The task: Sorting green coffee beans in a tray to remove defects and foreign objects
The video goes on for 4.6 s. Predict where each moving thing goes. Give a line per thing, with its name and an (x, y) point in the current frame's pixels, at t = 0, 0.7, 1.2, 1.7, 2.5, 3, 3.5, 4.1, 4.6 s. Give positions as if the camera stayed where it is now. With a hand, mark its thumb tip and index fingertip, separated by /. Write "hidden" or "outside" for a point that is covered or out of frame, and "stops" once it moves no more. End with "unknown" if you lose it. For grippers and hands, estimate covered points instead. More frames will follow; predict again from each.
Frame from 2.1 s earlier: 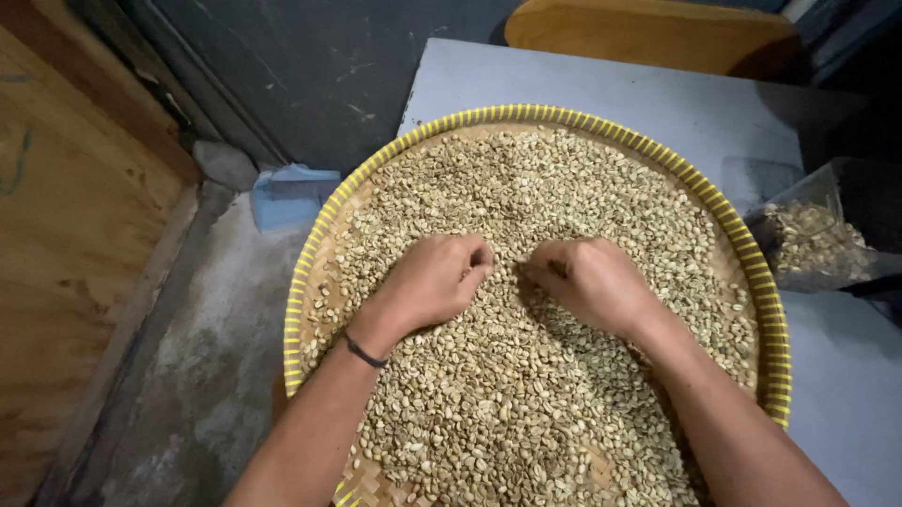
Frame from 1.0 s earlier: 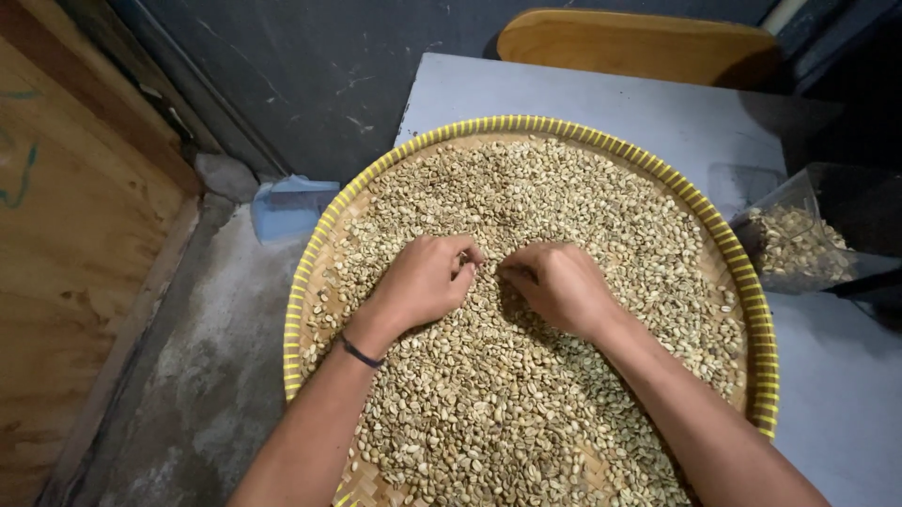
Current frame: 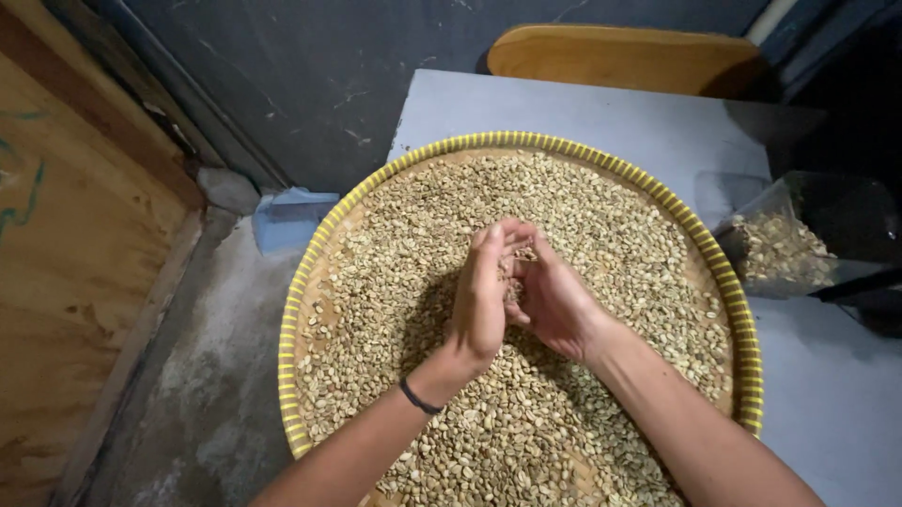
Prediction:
pile of green coffee beans: (510, 342) (489, 327) (485, 316) (528, 318) (520, 343) stops
left hand: (496, 224)/(520, 224) (530, 302)/(528, 244) (544, 375)/(528, 307) (589, 351)/(583, 283) (487, 255)/(463, 221) (482, 266)/(466, 224) (470, 274)/(470, 228) (502, 334)/(499, 330) (490, 277)/(492, 278)
right hand: (530, 217)/(497, 257) (534, 255)/(585, 291) (744, 183)/(744, 217) (692, 279)/(682, 249) (446, 378)/(458, 304) (526, 395)/(504, 344) (546, 291)/(540, 282) (548, 299)/(555, 292) (550, 312)/(540, 323)

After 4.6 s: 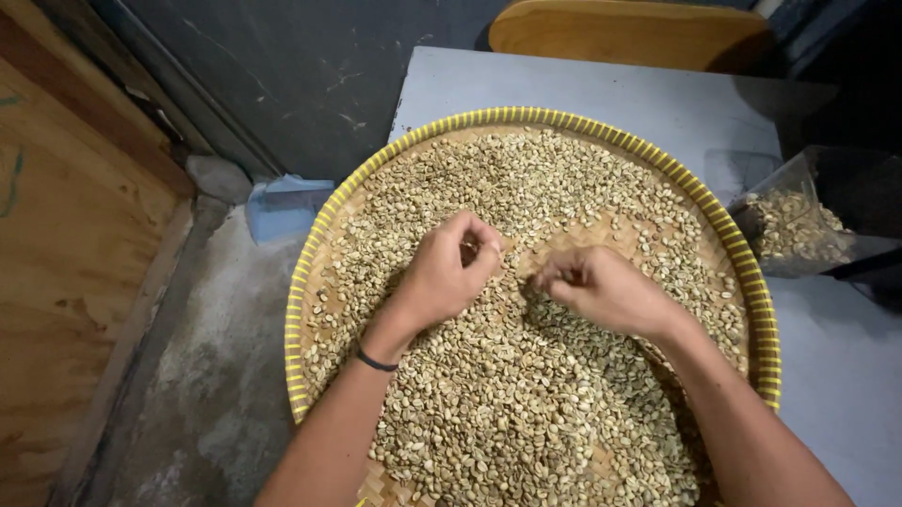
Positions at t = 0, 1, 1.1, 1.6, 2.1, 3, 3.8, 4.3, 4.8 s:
left hand: (494, 258)/(496, 258) (483, 292)/(484, 302) (488, 281)/(491, 292) (480, 296)/(479, 303) (482, 342)/(487, 330) (455, 222)/(461, 238) (506, 272)/(511, 268) (478, 260)/(491, 257) (491, 267)/(491, 270)
right hand: (555, 292)/(545, 303) (523, 313)/(517, 317) (520, 311)/(514, 311) (531, 287)/(515, 287) (516, 302)/(511, 298) (491, 327)/(488, 324) (561, 248)/(537, 252) (552, 283)/(555, 274) (547, 271)/(534, 264)

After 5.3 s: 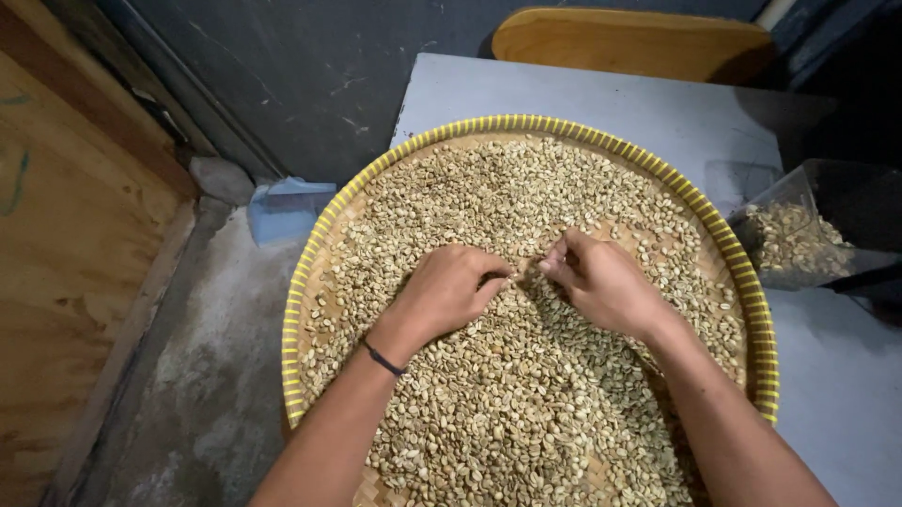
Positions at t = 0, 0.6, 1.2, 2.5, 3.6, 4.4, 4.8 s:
left hand: (497, 290)/(508, 286) (495, 283)/(509, 283) (438, 239)/(436, 236) (476, 285)/(489, 277) (468, 250)/(476, 263) (463, 254)/(460, 269) (452, 272)/(457, 274)
right hand: (547, 278)/(552, 277) (545, 268)/(536, 269) (537, 274)/(541, 268) (533, 274)/(522, 264) (503, 297)/(487, 288) (505, 304)/(494, 311) (513, 306)/(507, 307)

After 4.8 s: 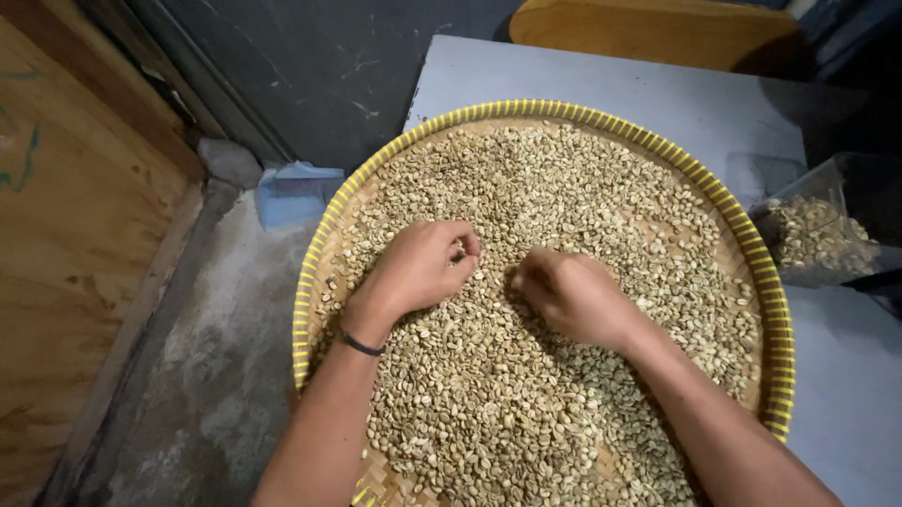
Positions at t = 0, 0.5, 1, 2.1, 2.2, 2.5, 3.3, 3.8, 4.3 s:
left hand: (467, 260)/(472, 262) (550, 285)/(546, 281) (458, 244)/(463, 245) (491, 284)/(495, 288) (484, 276)/(492, 279) (475, 260)/(478, 260) (492, 262)/(488, 274) (468, 210)/(460, 231) (468, 214)/(468, 230)
right hand: (527, 296)/(521, 297) (587, 234)/(573, 225) (552, 268)/(549, 263) (542, 279)/(526, 275) (532, 286)/(521, 282) (534, 295)/(528, 290) (576, 251)/(552, 256) (542, 285)/(539, 280) (535, 268)/(525, 265)

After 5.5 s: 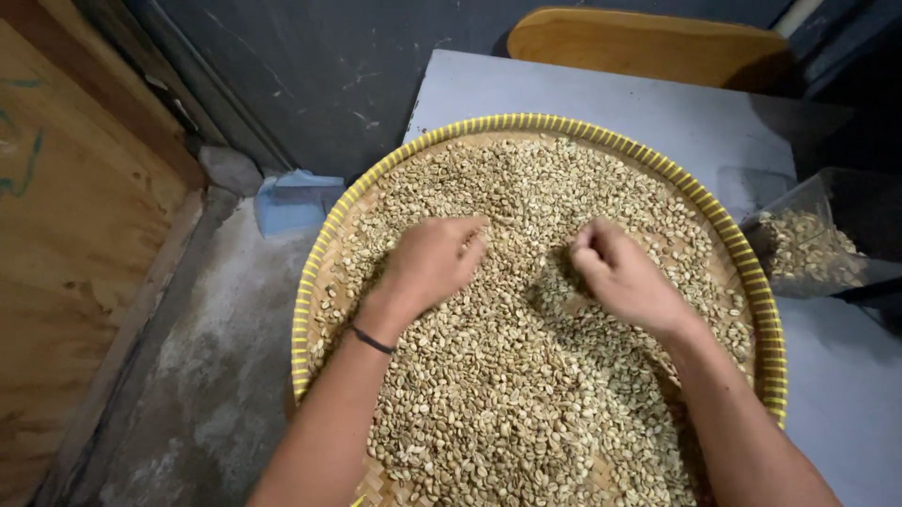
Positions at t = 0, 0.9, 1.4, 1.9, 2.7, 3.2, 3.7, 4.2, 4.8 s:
left hand: (477, 251)/(487, 239) (484, 270)/(498, 255) (482, 268)/(483, 273) (482, 272)/(495, 266) (507, 291)/(517, 284) (505, 299)/(520, 291) (495, 286)/(499, 288) (503, 299)/(508, 295) (526, 334)/(535, 318)
right hand: (575, 256)/(572, 259) (552, 282)/(551, 290) (538, 287)/(522, 273) (521, 304)/(515, 293) (559, 284)/(551, 280) (538, 304)/(524, 295) (547, 309)/(545, 306) (560, 276)/(555, 279) (560, 314)/(549, 320)

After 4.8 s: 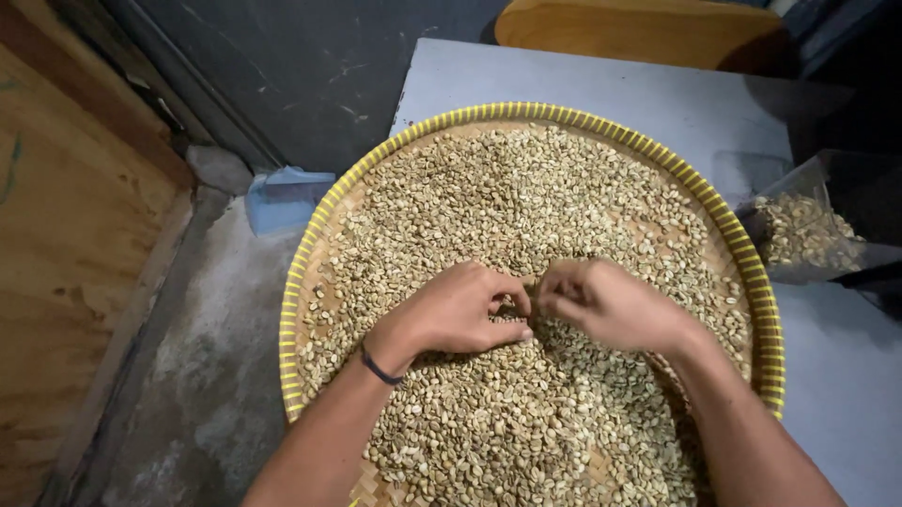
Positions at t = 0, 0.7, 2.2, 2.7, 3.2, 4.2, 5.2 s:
left hand: (517, 331)/(527, 314) (517, 309)/(529, 307) (502, 328)/(516, 315) (495, 315)/(507, 309) (500, 304)/(496, 316) (594, 322)/(585, 270) (439, 373)/(446, 333)
right hand: (552, 309)/(542, 315) (578, 328)/(575, 328) (567, 311)/(556, 303) (559, 314)/(553, 303) (551, 314)/(539, 309) (555, 249)/(516, 281) (590, 221)/(573, 184)

